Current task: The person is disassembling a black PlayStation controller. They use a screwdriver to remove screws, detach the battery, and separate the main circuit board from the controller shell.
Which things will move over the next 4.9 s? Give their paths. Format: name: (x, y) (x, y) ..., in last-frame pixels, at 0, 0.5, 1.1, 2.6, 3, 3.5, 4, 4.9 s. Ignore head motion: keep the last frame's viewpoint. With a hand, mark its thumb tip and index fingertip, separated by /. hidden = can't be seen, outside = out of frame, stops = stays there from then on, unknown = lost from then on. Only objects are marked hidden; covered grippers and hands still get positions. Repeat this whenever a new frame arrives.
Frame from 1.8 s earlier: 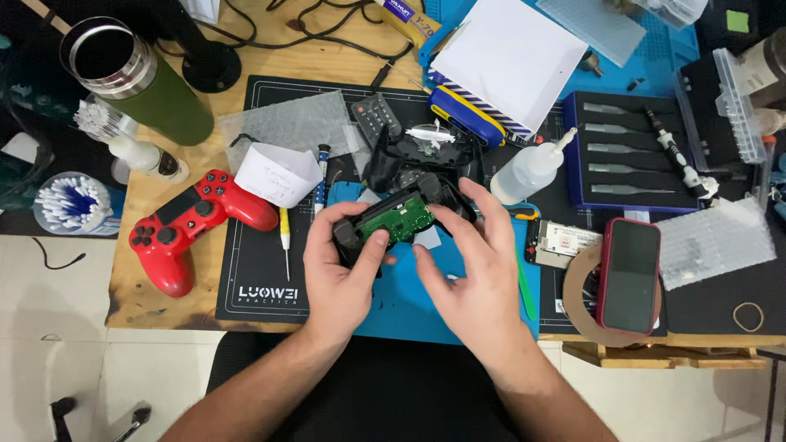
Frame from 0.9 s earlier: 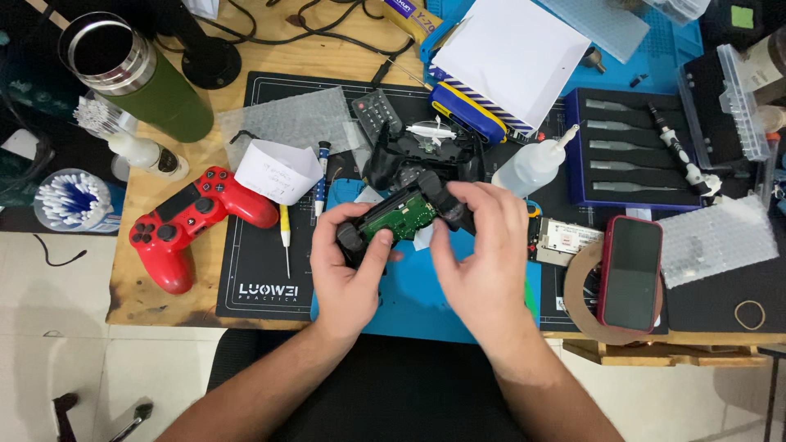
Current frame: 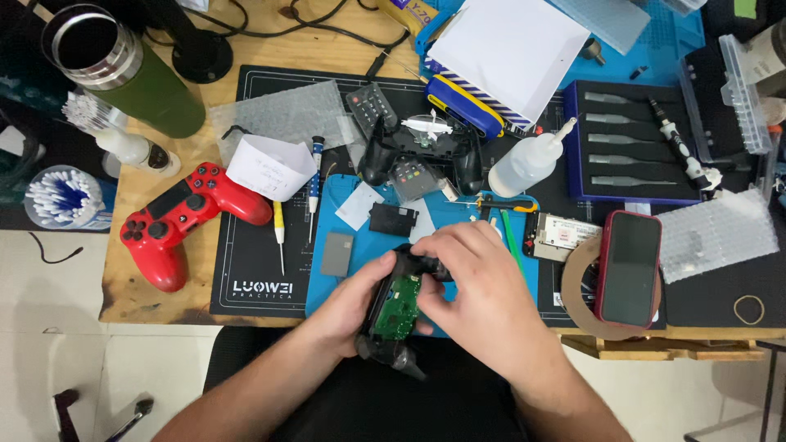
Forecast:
left hand: (391, 254)/(433, 275) (395, 258)/(431, 255) (392, 252)/(435, 252) (373, 238)/(429, 237) (381, 235)/(432, 238) (392, 240)/(431, 273) (396, 239)/(429, 278) (398, 239)/(427, 277)
right hand: (432, 279)/(416, 252) (431, 270)/(425, 267) (434, 270)/(416, 259) (407, 291)/(401, 290) (401, 295)/(388, 286) (406, 291)/(394, 285) stops

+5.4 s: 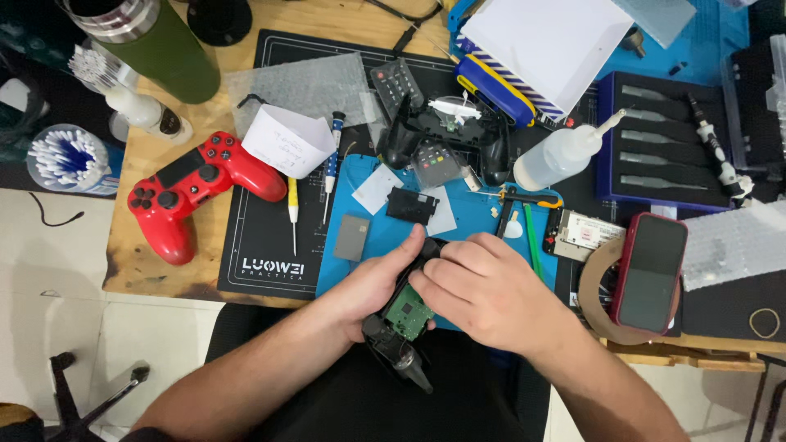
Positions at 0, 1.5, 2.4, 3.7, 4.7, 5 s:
green circuit board on black inner frame: (410, 309) (433, 276) (431, 268) (434, 266) (418, 228) (418, 225)
black controller front shell: (395, 301) (415, 267) (414, 260) (415, 259) (395, 226) (393, 224)
left hand: (420, 226)/(443, 275) (429, 197)/(471, 234) (425, 193)/(478, 209) (429, 193)/(476, 207) (383, 164)/(433, 164) (377, 163)/(430, 162)
right hand: (423, 279)/(419, 276) (471, 265)/(490, 228) (471, 249)/(483, 222) (472, 231)/(474, 214) (421, 311)/(428, 273) (427, 301)/(434, 270)

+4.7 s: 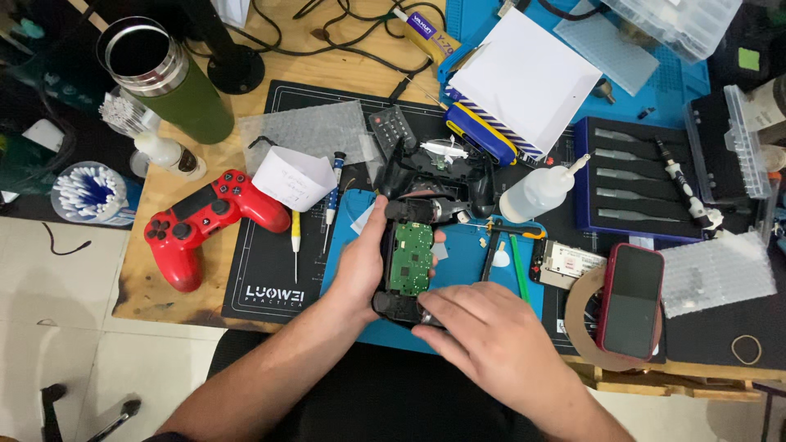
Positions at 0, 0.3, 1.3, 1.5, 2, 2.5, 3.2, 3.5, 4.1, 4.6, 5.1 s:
green circuit board on black inner frame: (411, 258) (411, 256) (448, 247) (465, 247) (470, 221) (456, 209) (437, 180) stops
black controller front shell: (391, 257) (388, 255) (401, 252) (395, 254) (397, 306) (382, 301) (387, 306) (386, 302) (401, 279) (423, 266) (436, 265)
black controller touchpad: hidden hidden hidden (377, 256) (378, 307) (363, 305) (368, 308) (368, 305) (382, 288) (415, 285) (434, 286)
small gray rubber button pad: hidden hidden hidden (403, 254) (405, 306) (390, 300) (395, 304) (394, 301) (407, 276) (424, 258) (437, 257)
left hand: (379, 199)/(425, 199) (374, 199)/(423, 197) (379, 200)/(417, 188) (368, 201)/(404, 189) (374, 256)/(421, 269) (354, 253)/(394, 261) (362, 256)/(410, 273) (362, 258)/(396, 242) (360, 246)/(384, 223) (388, 278)/(373, 211) (408, 306)/(378, 205)
right hand: (414, 336)/(420, 300) (419, 326)/(425, 297) (452, 323)/(456, 299) (466, 321)/(472, 299) (471, 290)/(476, 266) (464, 278)/(465, 256) (493, 208)/(481, 182) (490, 211)/(477, 177) (440, 333)/(450, 256) (458, 322)/(488, 247) (485, 307)/(513, 231)

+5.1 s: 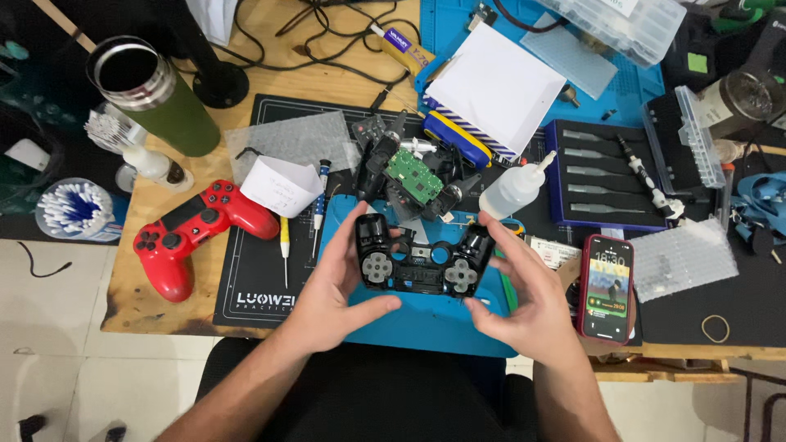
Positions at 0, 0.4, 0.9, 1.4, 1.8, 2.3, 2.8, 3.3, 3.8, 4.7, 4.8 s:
black controller front shell: (420, 260) (405, 271) (403, 261) (403, 261) (405, 260) (407, 262) (407, 263) (380, 253) (373, 258) (394, 269) (396, 270)
black controller touchpad: (419, 280) (404, 286) (402, 276) (402, 276) (408, 273) (412, 273) (416, 270) (493, 241) (448, 250) (437, 239) (437, 239)
small gray rubber button pad: (421, 253) (405, 265) (403, 254) (403, 255) (405, 254) (407, 257) (406, 259) (378, 249) (372, 255) (394, 266) (396, 267)
left hand: (396, 300)/(363, 206) (363, 246)/(371, 233) (360, 236)/(364, 227) (359, 235)/(364, 227) (361, 237)/(367, 229) (365, 239)/(371, 232) (367, 240)/(372, 232) (339, 238)/(341, 226) (322, 234)/(324, 224) (347, 246)/(353, 236) (352, 248)/(359, 236)
right hand: (469, 298)/(489, 224) (450, 310)/(463, 233) (418, 292)/(420, 286) (414, 291)/(421, 289) (418, 290)/(425, 294) (417, 289)/(429, 290) (428, 286)/(427, 289) (502, 251)/(511, 256) (461, 251)/(454, 244) (437, 286)/(435, 269) (437, 288)/(431, 274)

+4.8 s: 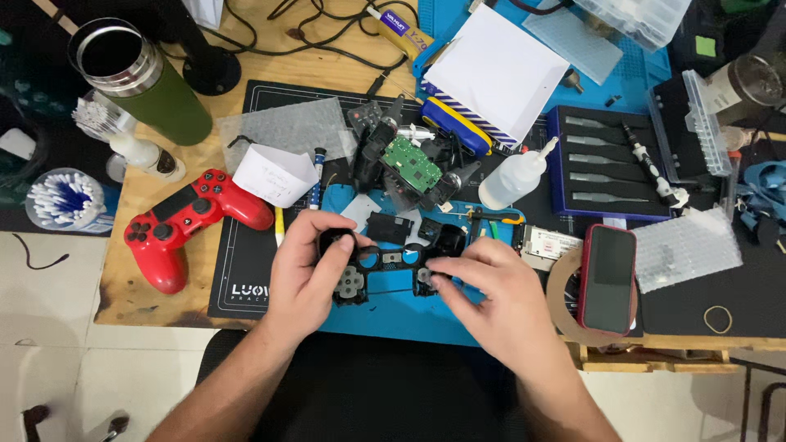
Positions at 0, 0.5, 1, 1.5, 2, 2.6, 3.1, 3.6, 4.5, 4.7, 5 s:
black controller front shell: (392, 262) (394, 264) (402, 271) (397, 275) (392, 275) (396, 272) (388, 272) (363, 255) (405, 251) (408, 249) (410, 262)
small gray rubber button pad: (392, 258) (394, 260) (401, 267) (399, 270) (398, 271) (400, 267) (464, 231) hidden hidden hidden hidden
left hand: (346, 239)/(354, 227) (350, 236)/(357, 226) (367, 242)/(375, 231) (369, 237)/(378, 229) (371, 234)/(379, 229) (369, 236)/(378, 229) (353, 238)/(363, 227) (319, 225)/(322, 215) (373, 222)/(377, 216) (376, 218)/(382, 212) (379, 235)/(387, 227)
right hand: (434, 280)/(428, 265) (433, 285)/(430, 271) (444, 284)/(455, 295) (420, 270)/(416, 269) (410, 276)/(407, 273) (405, 270)/(410, 266) (478, 237)/(472, 232) (459, 252)/(451, 252) (406, 257)/(408, 248) (414, 253)/(415, 237) (414, 272)/(417, 244)

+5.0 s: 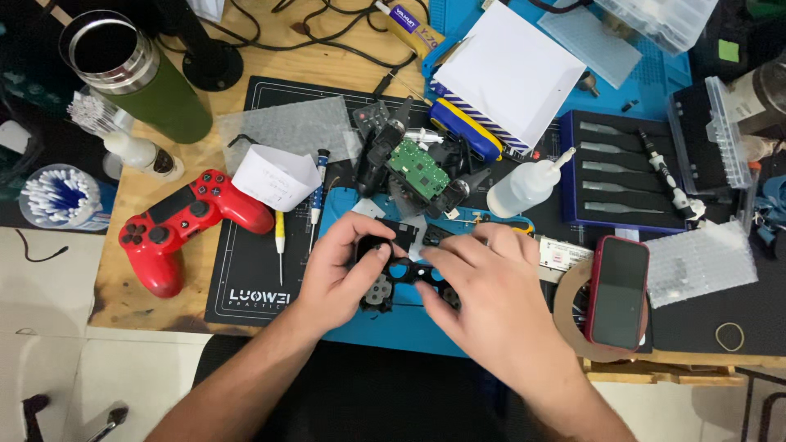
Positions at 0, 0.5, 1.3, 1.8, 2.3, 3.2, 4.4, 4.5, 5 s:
black controller front shell: (415, 275) (416, 274) (416, 271) (423, 274) (417, 266) (394, 241) (407, 250) stops
left hand: (383, 247)/(391, 238) (385, 250)/(393, 238) (384, 240)/(396, 233) (385, 240)/(397, 231) (384, 236)/(393, 228) (341, 214)/(346, 203) (368, 221)/(377, 214) stops
right hand: (418, 285)/(423, 256) (433, 273)/(416, 265) (429, 274)/(424, 269) (426, 282)/(426, 268) (426, 264)/(417, 258) (455, 257)/(450, 261) (444, 262)/(438, 257) (444, 268)/(437, 264) (443, 265)/(440, 267)

